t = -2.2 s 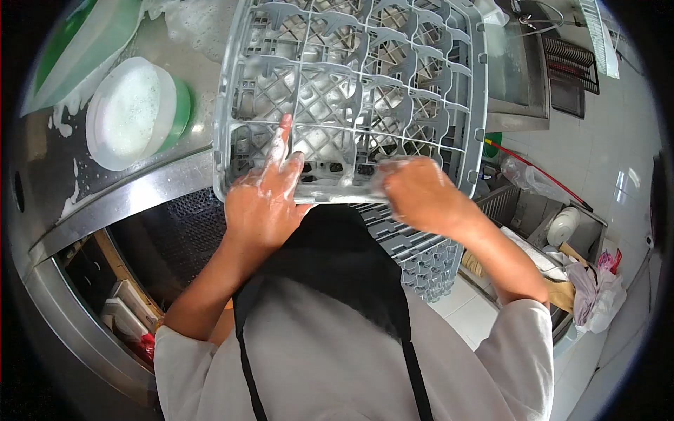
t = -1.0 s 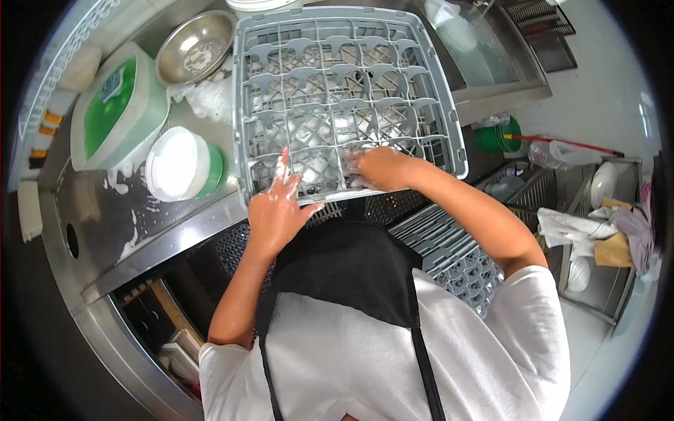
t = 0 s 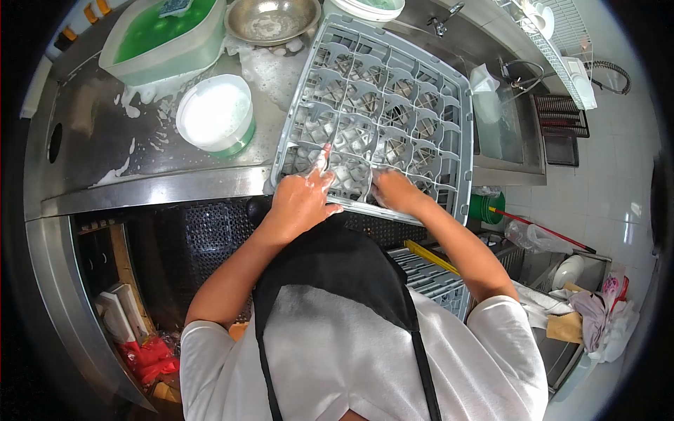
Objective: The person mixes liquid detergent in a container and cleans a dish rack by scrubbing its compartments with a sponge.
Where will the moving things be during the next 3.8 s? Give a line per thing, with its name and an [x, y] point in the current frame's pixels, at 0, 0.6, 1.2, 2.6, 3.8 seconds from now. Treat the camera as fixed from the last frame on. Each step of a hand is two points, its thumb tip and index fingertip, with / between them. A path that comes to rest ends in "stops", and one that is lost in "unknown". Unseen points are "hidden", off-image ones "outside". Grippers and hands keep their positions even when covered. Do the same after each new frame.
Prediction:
grey plastic dish rack: [379, 121] [384, 118] [385, 120] [395, 125] [402, 130]
right hand: [376, 193]/[378, 188] [382, 195]/[382, 189] [374, 201]/[379, 197] [375, 190]/[375, 186] [362, 197]/[367, 189]

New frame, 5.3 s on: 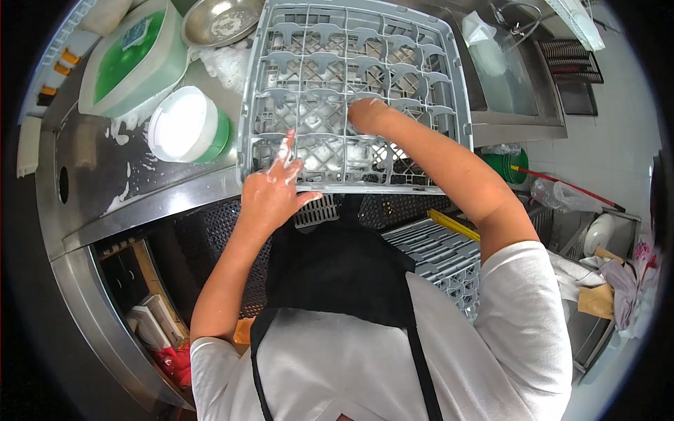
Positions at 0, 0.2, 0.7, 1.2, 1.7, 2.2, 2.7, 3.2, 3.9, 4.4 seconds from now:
grey plastic dish rack: [353, 93] [348, 90] [349, 89] [346, 92] [349, 88] [345, 100] [346, 115] [346, 115] [343, 112] [352, 96]
soapy green sponge: hidden hidden hidden hidden hidden hidden [378, 104] [357, 177] [351, 176] [375, 152]
left hand: [315, 197]/[296, 166] [317, 195]/[296, 166] [316, 197]/[295, 166] [313, 198]/[293, 169] [318, 200]/[294, 162] [308, 201]/[298, 171] [295, 209]/[296, 181] [294, 210]/[296, 181] [296, 205]/[296, 181] [311, 195]/[295, 180]
right hand: [361, 125]/[357, 121] [352, 131]/[349, 122] [356, 129]/[356, 121] [355, 125]/[353, 116] [343, 124]/[350, 117] [351, 128]/[349, 123] [384, 109]/[373, 90] [364, 185]/[364, 184] [349, 183]/[352, 175] [381, 156]/[381, 136]

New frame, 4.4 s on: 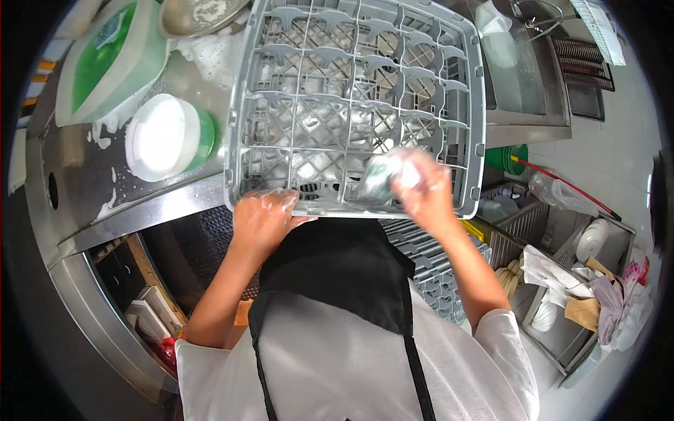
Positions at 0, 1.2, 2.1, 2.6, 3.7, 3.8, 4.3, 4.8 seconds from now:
grey plastic dish rack: [358, 103] [357, 90] [359, 90] stops
soapy green sponge: [383, 176] [357, 122] [367, 113] [374, 106] [237, 118] [262, 114] [429, 113] [139, 165]
left hand: [309, 217]/[291, 200] [314, 225]/[289, 205] [314, 224]/[287, 208] [305, 215]/[283, 188] [221, 137]/[221, 123] [223, 139]/[221, 125] [279, 150]/[264, 125] [192, 214]/[180, 204]
right hand: [390, 181]/[391, 158] [376, 131]/[375, 129] [353, 139]/[348, 127] [374, 112]/[382, 89] [254, 135]/[253, 119] [253, 132]/[254, 124] [439, 107]/[442, 94] [156, 166]/[141, 160]

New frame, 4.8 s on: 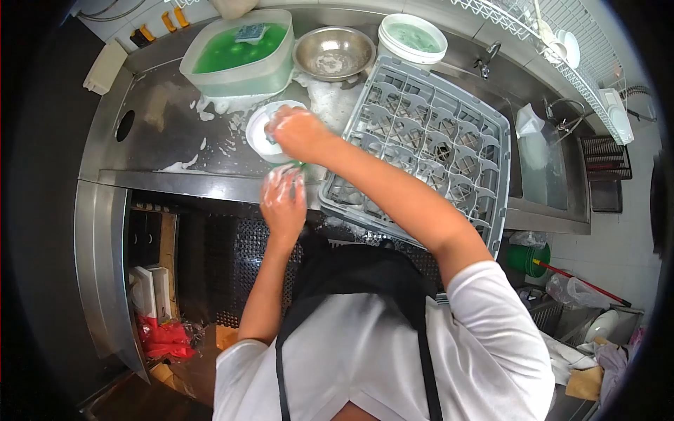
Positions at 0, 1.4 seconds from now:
left hand: [299, 179]/[295, 167] [426, 199]/[427, 177]
right hand: [286, 137]/[274, 129] [447, 192]/[449, 184]

